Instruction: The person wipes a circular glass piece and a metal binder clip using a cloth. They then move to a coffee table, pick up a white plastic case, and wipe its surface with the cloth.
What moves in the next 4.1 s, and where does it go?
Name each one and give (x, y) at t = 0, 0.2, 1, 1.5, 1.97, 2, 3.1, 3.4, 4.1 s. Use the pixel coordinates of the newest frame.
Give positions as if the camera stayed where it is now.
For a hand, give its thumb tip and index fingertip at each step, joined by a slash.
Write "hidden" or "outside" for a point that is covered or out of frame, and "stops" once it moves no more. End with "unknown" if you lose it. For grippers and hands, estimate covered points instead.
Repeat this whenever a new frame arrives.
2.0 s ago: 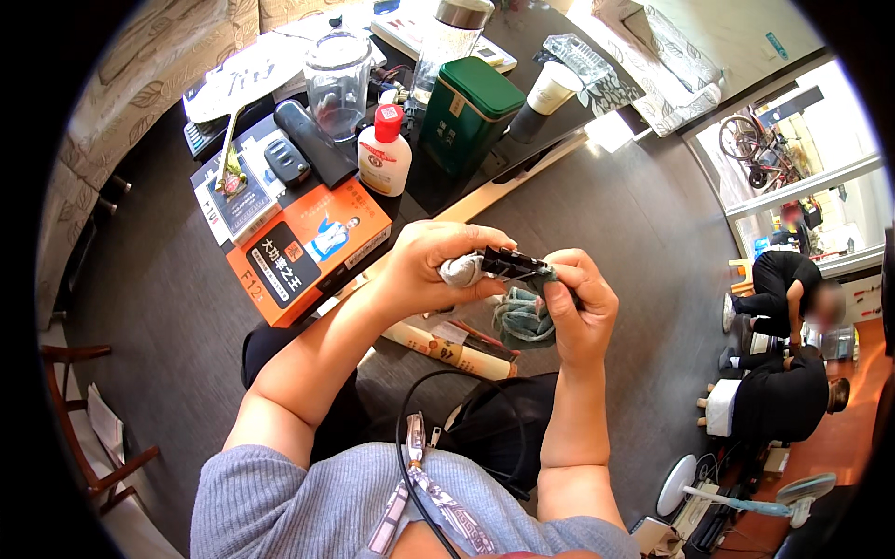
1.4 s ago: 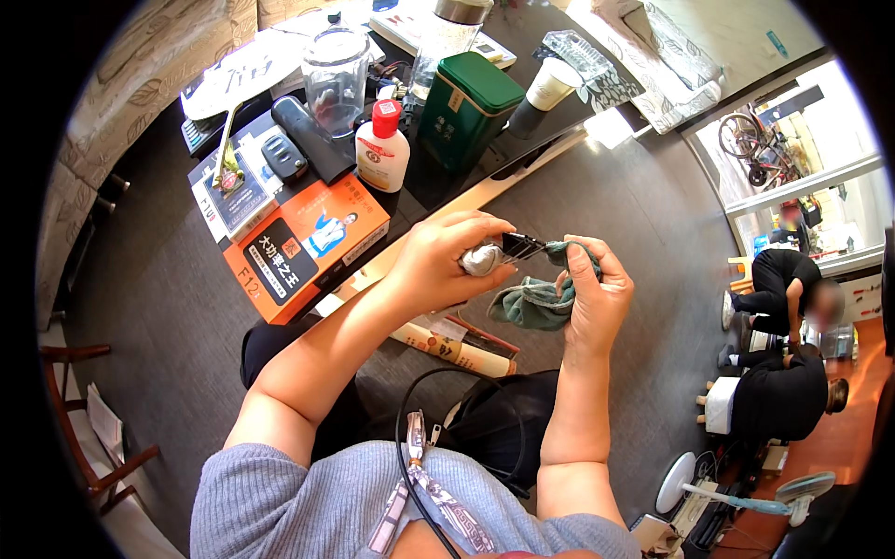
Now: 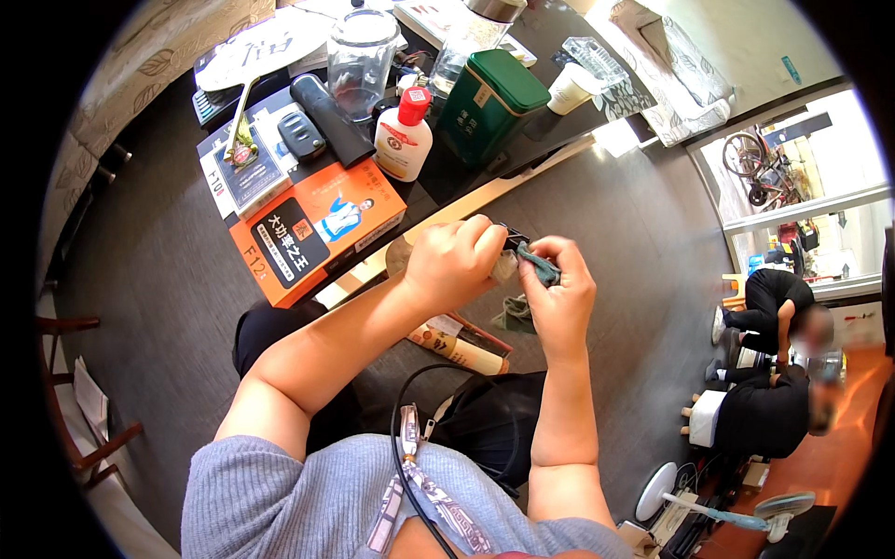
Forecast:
green cloth: (531, 284) (527, 280) (509, 308) (533, 306) (562, 282) (556, 280) (517, 254) (590, 259) (481, 349)
beige cloth: (501, 267) (501, 263) (501, 264) (493, 251) (453, 333) (450, 334) (463, 328) (437, 298) (402, 324)
black metal binder clips: (515, 242) (514, 244) (511, 238) (510, 238) (516, 303) (515, 306) (516, 301) (487, 253) hidden
rolled calligraphy scroll: (450, 342) (450, 342) (450, 342) (450, 342) (450, 342) (450, 342) (450, 342) (450, 342) (431, 336)
left hand: (493, 262)/(494, 241) (500, 265)/(497, 240) (492, 257)/(498, 235) (496, 255)/(497, 229) (494, 311)/(494, 289) (497, 315)/(496, 295) (499, 305)/(503, 281) (476, 270)/(472, 256) (382, 325)/(386, 313)
right hand: (527, 265)/(533, 248) (526, 263)/(532, 247) (516, 259)/(519, 243) (539, 276)/(534, 267) (586, 234)/(584, 230) (584, 233)/(583, 230) (532, 229)/(521, 230) (602, 239)/(615, 219) (443, 362)/(445, 341)

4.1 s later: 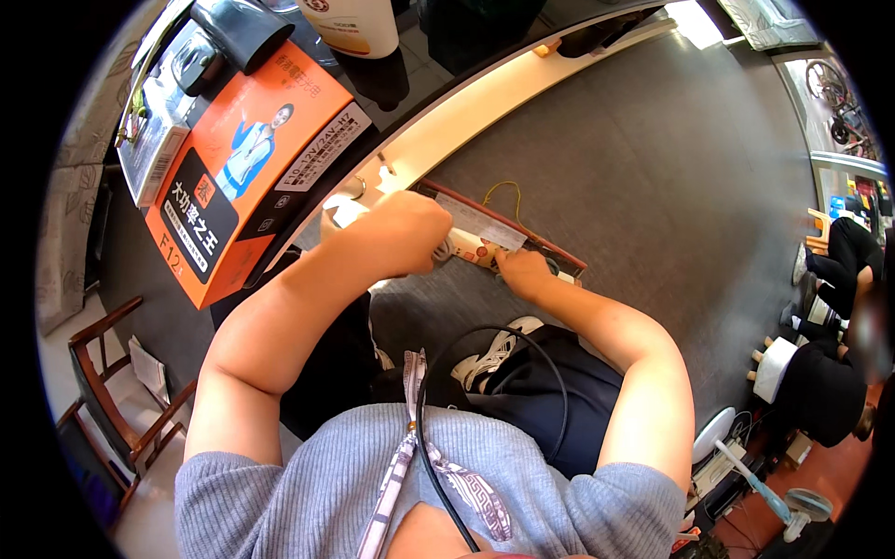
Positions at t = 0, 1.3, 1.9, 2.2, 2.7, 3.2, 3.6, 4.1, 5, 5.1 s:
green cloth: (551, 266) (523, 226) (600, 124) (510, 129) (473, 105) (450, 98) (425, 96) (414, 107) (422, 111) (423, 113)
beige cloth: (441, 252) (350, 256) (367, 241) (352, 239) (344, 245) (332, 265) (332, 269) (332, 274) stops
rolled calligraphy scroll: (489, 252) (519, 224) (572, 108) (510, 106) (464, 86) (440, 84) (430, 75) (426, 82) (438, 82) (439, 82)
left hand: (414, 255)/(419, 238) (423, 310)/(441, 287) (442, 298)/(458, 271) (426, 295)/(441, 269) (421, 300)/(439, 273) (413, 313)/(428, 285) (412, 315)/(429, 288) (413, 319)/(430, 293) stops
right hand: (506, 280)/(509, 256) (535, 238)/(524, 219) (551, 102)/(548, 91) (501, 104)/(503, 101) (455, 71)/(463, 77) (433, 65)/(438, 72) (417, 65)/(430, 71) (414, 75)/(437, 82) (421, 79)/(443, 87) (421, 79)/(443, 87)

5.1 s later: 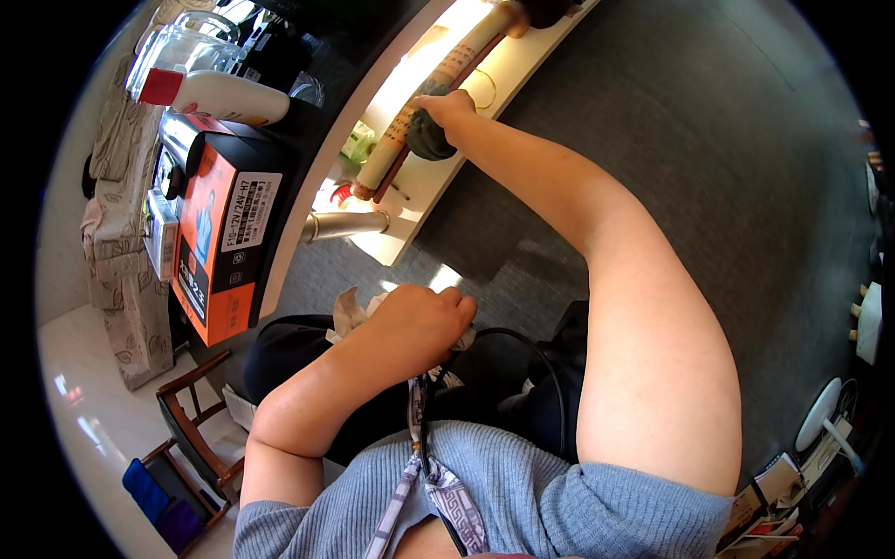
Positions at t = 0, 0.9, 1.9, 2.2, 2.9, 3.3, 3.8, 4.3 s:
green cloth: (429, 134) (433, 140) (464, 163) (473, 172) (461, 177) (453, 166) (448, 165) (480, 106)
left hand: (441, 342)/(450, 316) (445, 345)/(456, 319) (449, 345)/(461, 314) (446, 343)/(456, 314) (454, 336)/(460, 314) (456, 334)/(457, 314) (460, 332)/(461, 315) (454, 337)/(461, 317)
right hand: (411, 104)/(441, 103) (416, 109)/(426, 113) (414, 180)/(416, 165) (412, 183)/(408, 171) (415, 205)/(400, 195) (412, 191)/(413, 191) (407, 185)/(408, 184) (436, 132)/(401, 103)

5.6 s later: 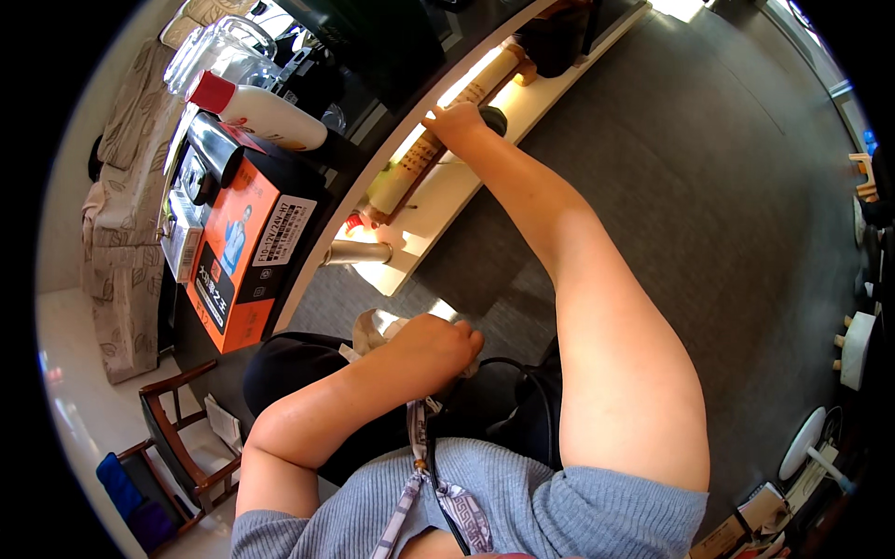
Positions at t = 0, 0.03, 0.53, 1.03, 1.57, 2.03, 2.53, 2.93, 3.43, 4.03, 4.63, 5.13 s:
green cloth: (492, 120) (494, 123) (505, 127) (498, 135) (503, 139) (503, 135) (504, 130) (505, 126) (520, 73) (518, 77) stops
left hand: (456, 363)/(461, 346) (455, 362)/(460, 346) (455, 362)/(461, 346) (452, 360)/(457, 345) (451, 361)/(459, 346) (454, 361)/(459, 347) (456, 367)/(465, 347) (454, 360)/(462, 339) (439, 340)/(443, 326) stops
right hand: (447, 130)/(428, 123) (448, 130)/(428, 123) (457, 128)/(429, 116) (452, 134)/(433, 110) (456, 137)/(438, 109) (464, 134)/(433, 109) (490, 135)/(482, 113) (490, 93)/(504, 91) (468, 51)/(483, 41) stops

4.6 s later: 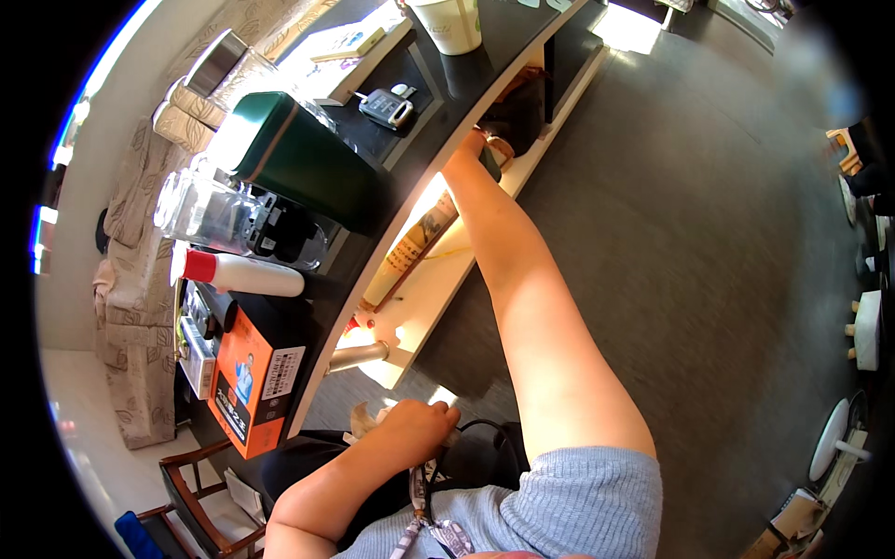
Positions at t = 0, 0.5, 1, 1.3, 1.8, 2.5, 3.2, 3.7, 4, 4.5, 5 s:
green cloth: (491, 162) (494, 161) (505, 215) (499, 204) (529, 214) (519, 230) (474, 283) (439, 318) (426, 314) (412, 327) (434, 312)
beige cloth: (366, 419) (363, 421) (374, 421) (378, 425) (382, 427) (393, 429) (374, 422) (372, 428) (375, 428) (378, 428) (365, 416)
left hand: (437, 436)/(443, 421) (436, 436)/(438, 423) (443, 445)/(447, 425) (449, 449)/(454, 428) (455, 447)/(459, 433) (472, 449)/(471, 436) (439, 439)/(442, 426) (440, 446)/(444, 429) (443, 446)/(447, 430) (448, 443)/(449, 432) (434, 414)/(432, 391)
right hand: (440, 145)/(450, 127) (440, 144)/(449, 125) (491, 185)/(499, 187) (491, 174)/(491, 180) (508, 192)/(510, 195) (495, 224)/(488, 197) (443, 285)/(450, 269) (412, 308)/(411, 295) (395, 308)/(401, 302) (391, 315)/(387, 312) (422, 306)/(400, 298)

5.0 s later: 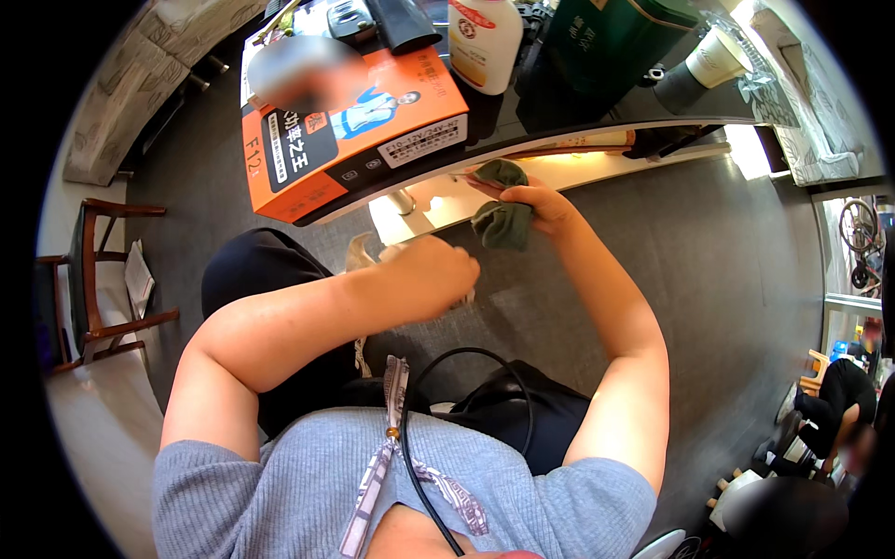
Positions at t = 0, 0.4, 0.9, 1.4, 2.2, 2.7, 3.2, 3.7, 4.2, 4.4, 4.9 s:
green cloth: (502, 210) (522, 243) (589, 206) (523, 238) (493, 143) (552, 193) (552, 244) (538, 253) (553, 258) (557, 256) (533, 232)
beige cloth: (368, 256) (435, 271) (475, 264) (469, 285) (396, 270) (491, 317) (492, 301) (486, 294) (501, 292) (509, 288) (491, 276)
black metal binder clips: hidden hidden (498, 206) (495, 227) (491, 323) (511, 312) (524, 239) (505, 221) (531, 226) (533, 217) (517, 200)
left hand: (440, 296)/(455, 275) (477, 242)/(489, 206) (486, 205)/(487, 202) (491, 237)/(495, 211) (456, 337)/(491, 312) (486, 324)/(513, 301) (519, 221)/(513, 226) (511, 229)/(501, 231) (537, 236)/(525, 236) (542, 227)/(528, 226) (528, 217)/(517, 217)
right hand: (502, 197)/(477, 175) (524, 223)/(497, 199) (595, 185)/(591, 168) (497, 206)/(495, 206) (489, 109)/(495, 108) (546, 148)/(544, 155) (523, 210)/(521, 220) (511, 225)/(505, 225) (532, 231)/(533, 226) (536, 225)/(533, 211) (523, 211)/(517, 189)

